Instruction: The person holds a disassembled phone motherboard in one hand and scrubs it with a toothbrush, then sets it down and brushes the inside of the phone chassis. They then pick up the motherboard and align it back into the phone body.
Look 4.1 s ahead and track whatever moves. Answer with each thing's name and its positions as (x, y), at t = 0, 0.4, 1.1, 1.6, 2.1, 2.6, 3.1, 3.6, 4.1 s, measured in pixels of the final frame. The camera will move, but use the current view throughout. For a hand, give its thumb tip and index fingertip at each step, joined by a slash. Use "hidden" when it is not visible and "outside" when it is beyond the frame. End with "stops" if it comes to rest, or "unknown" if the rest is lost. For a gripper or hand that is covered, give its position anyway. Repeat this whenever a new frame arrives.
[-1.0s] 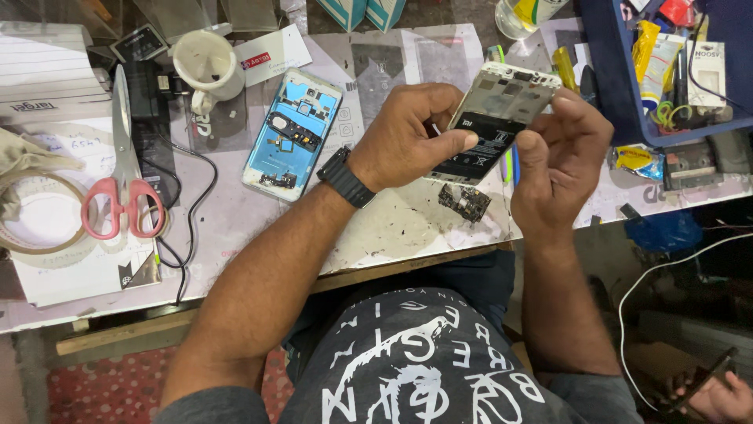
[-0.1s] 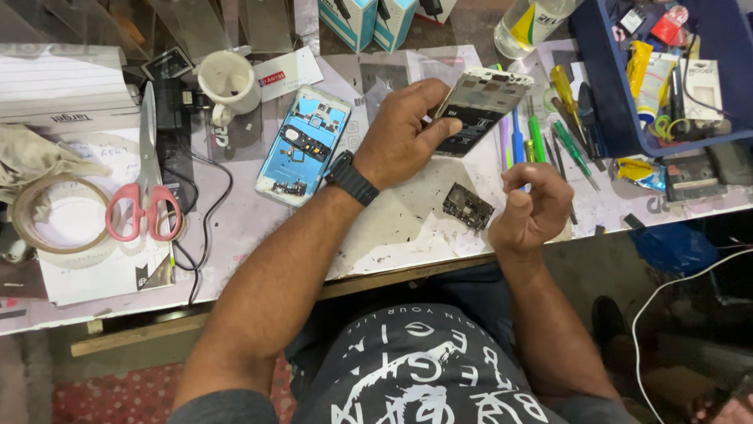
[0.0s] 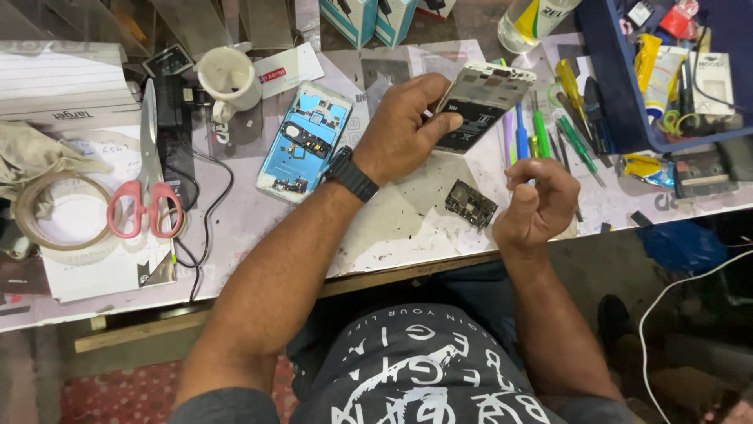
white phone chassis with black battery: (478, 108) (467, 110) (471, 113) (470, 112) (456, 125) (457, 120) (452, 123) (453, 139) (453, 143)
small dark phone motherboard: (471, 205) (471, 205) (471, 205) (471, 205) (471, 205) (471, 201) (473, 216) (508, 176) (504, 174)
left hand: (458, 121)/(446, 104) (446, 126)/(444, 104) (452, 132)/(459, 103) (453, 130)/(458, 108) (455, 114)/(459, 110) (455, 119)/(466, 98) (450, 120)/(460, 100) (449, 134)/(463, 116) (447, 138)/(463, 119)
right hand: (524, 191)/(537, 167) (516, 184)/(522, 162) (513, 185)/(516, 168) (510, 183)/(514, 170) (477, 236)/(487, 190) (479, 223)/(485, 177) (474, 227)/(476, 215) (516, 180)/(506, 158) (511, 184)/(512, 157)

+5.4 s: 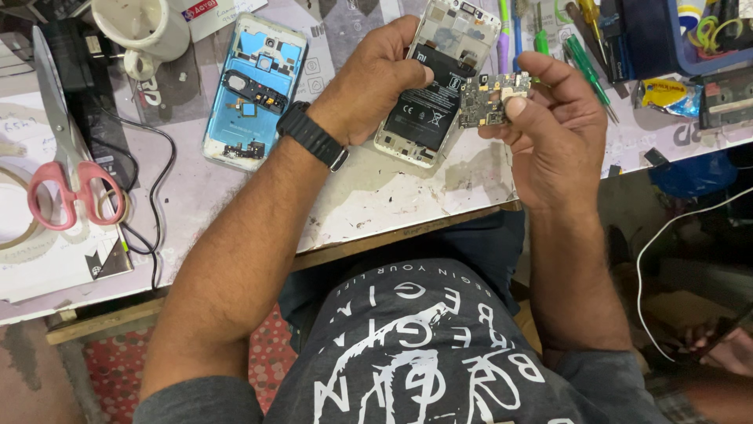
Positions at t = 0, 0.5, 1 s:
small dark phone motherboard: (494, 100) (494, 96) (547, 28)
left hand: (428, 75)/(451, 47) (432, 81)/(455, 50) (435, 90)/(459, 61)
right hand: (514, 99)/(523, 58) (523, 95)/(531, 70) (563, 45)/(598, 26)

